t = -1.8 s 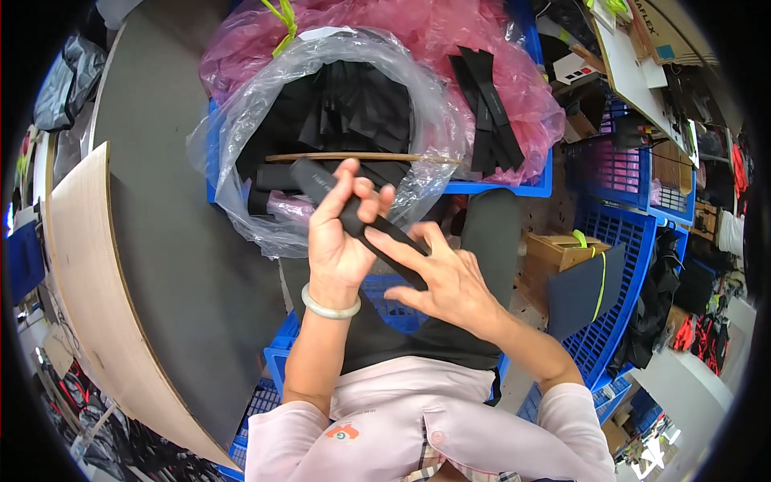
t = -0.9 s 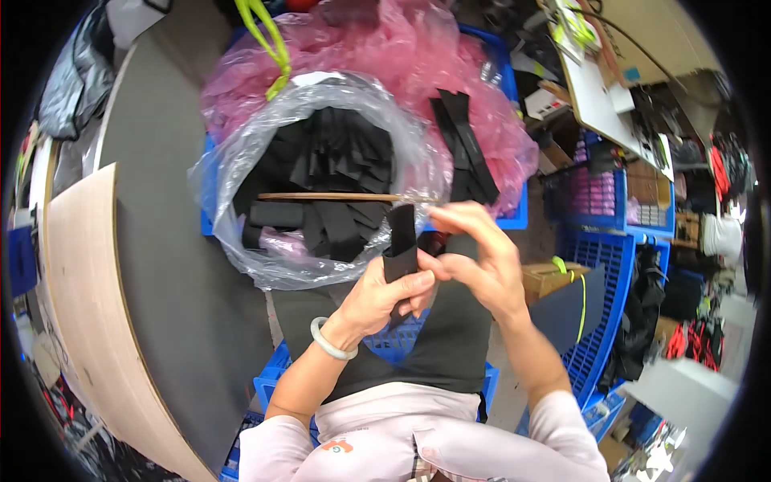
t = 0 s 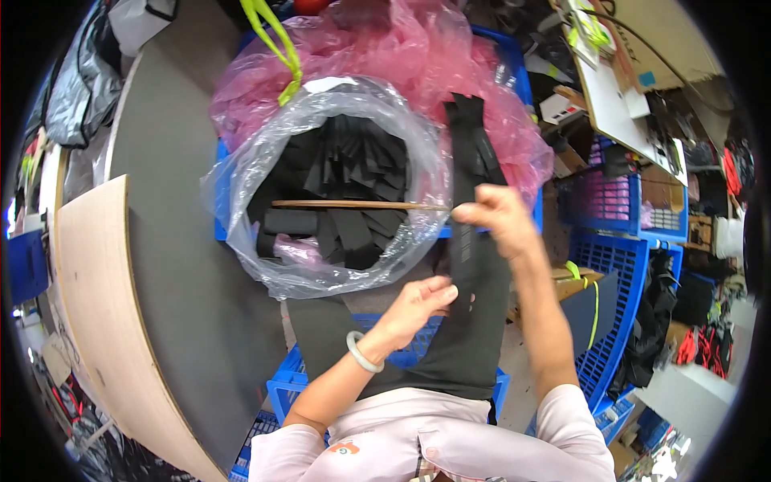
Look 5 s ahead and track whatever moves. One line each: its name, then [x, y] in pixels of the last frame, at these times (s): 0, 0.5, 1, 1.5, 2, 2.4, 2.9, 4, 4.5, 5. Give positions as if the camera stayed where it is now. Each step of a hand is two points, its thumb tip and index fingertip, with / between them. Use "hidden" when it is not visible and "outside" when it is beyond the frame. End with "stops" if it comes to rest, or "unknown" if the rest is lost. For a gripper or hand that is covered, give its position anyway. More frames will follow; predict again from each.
black strap with fabric sleeve: [465, 229] [482, 155] [489, 162] stops
short black fabric sleeve: hidden hidden [353, 220] [389, 281] [406, 273] [437, 267] [446, 284] [437, 261] [434, 245] [449, 268]
left hand: [455, 287]/[465, 283] [322, 197]/[315, 196] [346, 254]/[345, 259] [374, 278]/[371, 285] [392, 276]/[395, 273] [439, 303]/[416, 267] [438, 292]/[439, 281] [426, 277]/[428, 274] [430, 268]/[433, 266] [434, 272]/[437, 273]
right hand: [467, 213]/[486, 218] [478, 157]/[480, 150] [380, 256]/[380, 237] [417, 318]/[417, 281] [441, 293]/[445, 269] [463, 288]/[467, 280] [460, 293]/[464, 287] [436, 276]/[438, 282] [452, 269]/[464, 258] [457, 278]/[465, 253]

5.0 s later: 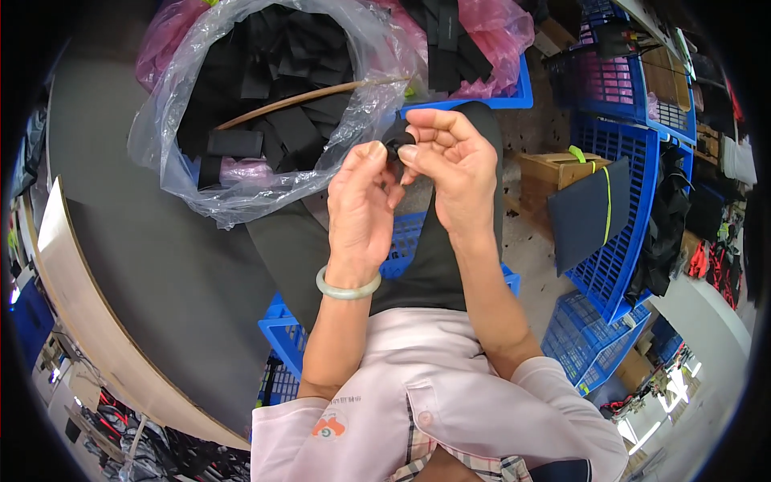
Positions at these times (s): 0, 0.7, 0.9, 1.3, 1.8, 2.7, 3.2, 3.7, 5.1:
short black fabric sleeve: [396, 141] [368, 114] [366, 122] [314, 121] [459, 98] [503, 95] hidden hidden hidden
left hand: [378, 150]/[384, 151] [363, 137]/[363, 145] [366, 140]/[363, 150] [296, 114]/[297, 132] [441, 68]/[431, 87] [489, 75]/[478, 88] unknown
right hand: [409, 152]/[415, 119] [389, 134]/[387, 101] [389, 139]/[394, 110] [338, 122]/[358, 83] [497, 115]/[468, 46] [518, 118]/[509, 65] unknown

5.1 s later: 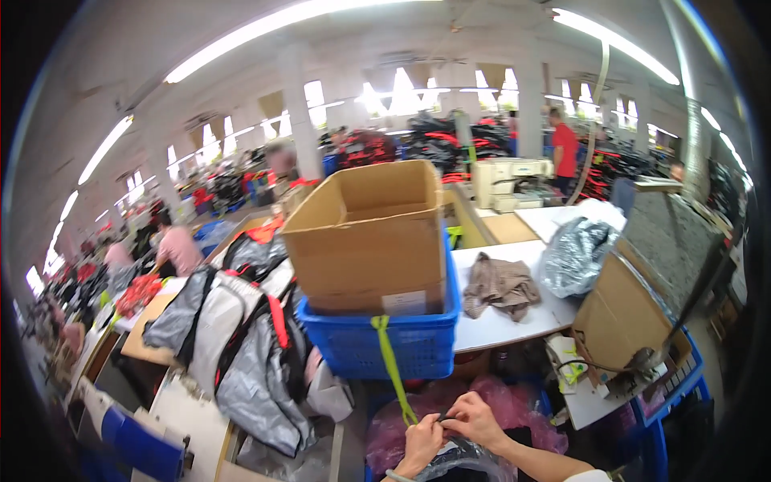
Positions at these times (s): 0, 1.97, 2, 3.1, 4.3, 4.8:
short black fabric sleeve: [443, 419] hidden hidden outside [649, 444] [585, 455]
left hand: [438, 424]/[441, 417] outside/[451, 479] outside/[447, 480] [466, 474]/[461, 480] [649, 433]/[646, 440] [577, 452]/[578, 457]
right hand: [446, 423]/[448, 416] outside outside outside [650, 430]/[645, 437] [604, 449]/[602, 439]

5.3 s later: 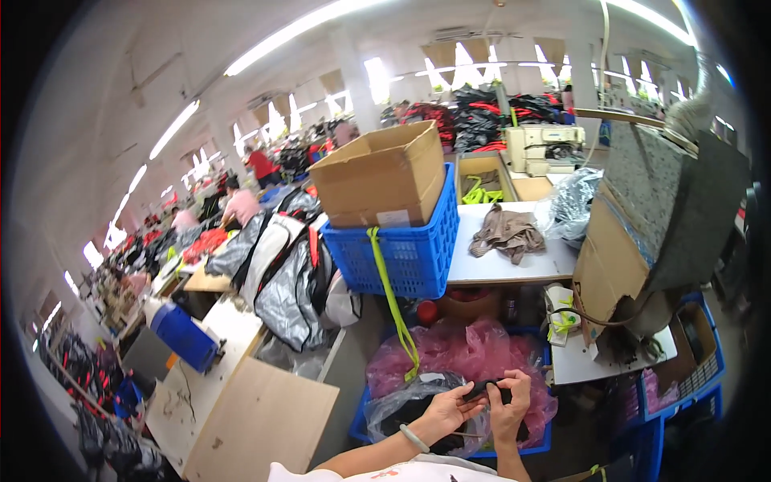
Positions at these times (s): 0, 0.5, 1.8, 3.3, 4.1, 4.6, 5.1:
short black fabric sleeve: [478, 392] [570, 417] [514, 427] [473, 444] [453, 465] [431, 459] [446, 465]
left hand: [470, 385]/[476, 389] [564, 407]/[561, 415] [509, 417]/[513, 421] [474, 424]/[479, 434] [467, 453]/[460, 466] [425, 436]/[432, 450] [453, 447]/[447, 461]
right hand: [497, 385]/[505, 386] [585, 414]/[587, 415] [532, 425]/[533, 422] [477, 451]/[469, 455] [458, 464]/[450, 475] [437, 461]/[433, 465] [450, 463]/[443, 470]

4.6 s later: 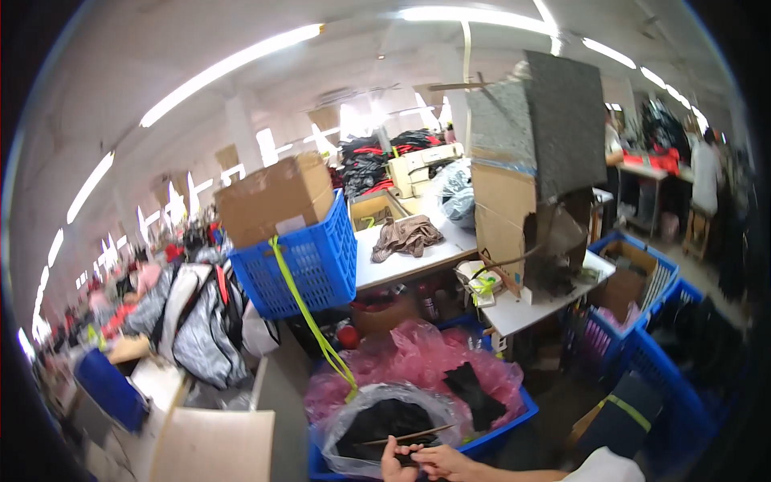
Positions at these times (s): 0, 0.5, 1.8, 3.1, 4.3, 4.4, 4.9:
short black fabric sleeve: [408, 459] [429, 460] [410, 455] [408, 468] [326, 430] [327, 392] [334, 274]
wooden stick: [407, 436] [407, 436] [407, 436] [407, 436] [384, 448] [382, 425] [391, 331]
left hand: [389, 437]/[404, 450] [427, 438]/[429, 456] [412, 436]/[415, 452] [395, 450]/[400, 464] [323, 416]/[336, 430] [325, 382]/[338, 396] [337, 271]/[348, 291]
right hand: [416, 457]/[414, 464] [432, 456]/[429, 467] [420, 471]/[402, 455] [422, 481]/[410, 472] [426, 455]/[427, 454] [419, 439]/[417, 442] [426, 351]/[424, 359]

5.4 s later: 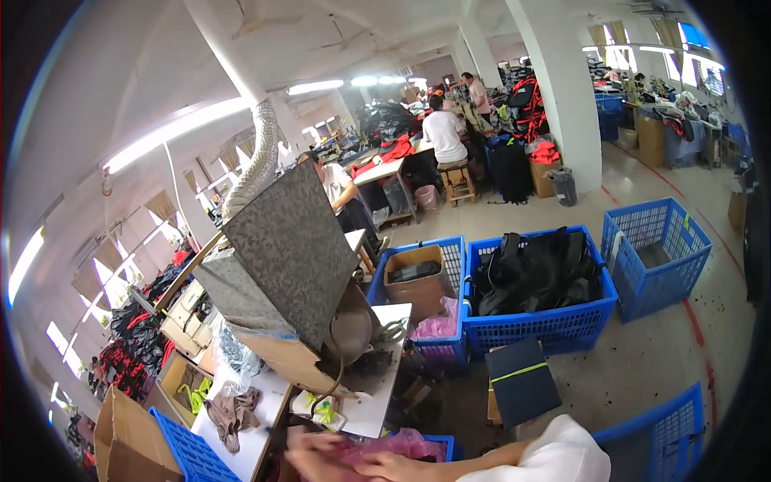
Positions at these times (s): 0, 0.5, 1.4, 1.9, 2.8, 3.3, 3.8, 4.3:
short black fabric sleeve: [282, 440] outside outside outside outside outside outside outside
left hand: [304, 434]/[320, 448] [268, 481]/outside outside outside outside outside outside outside
right hand: [359, 470]/[358, 472] outside outside outside outside outside outside outside

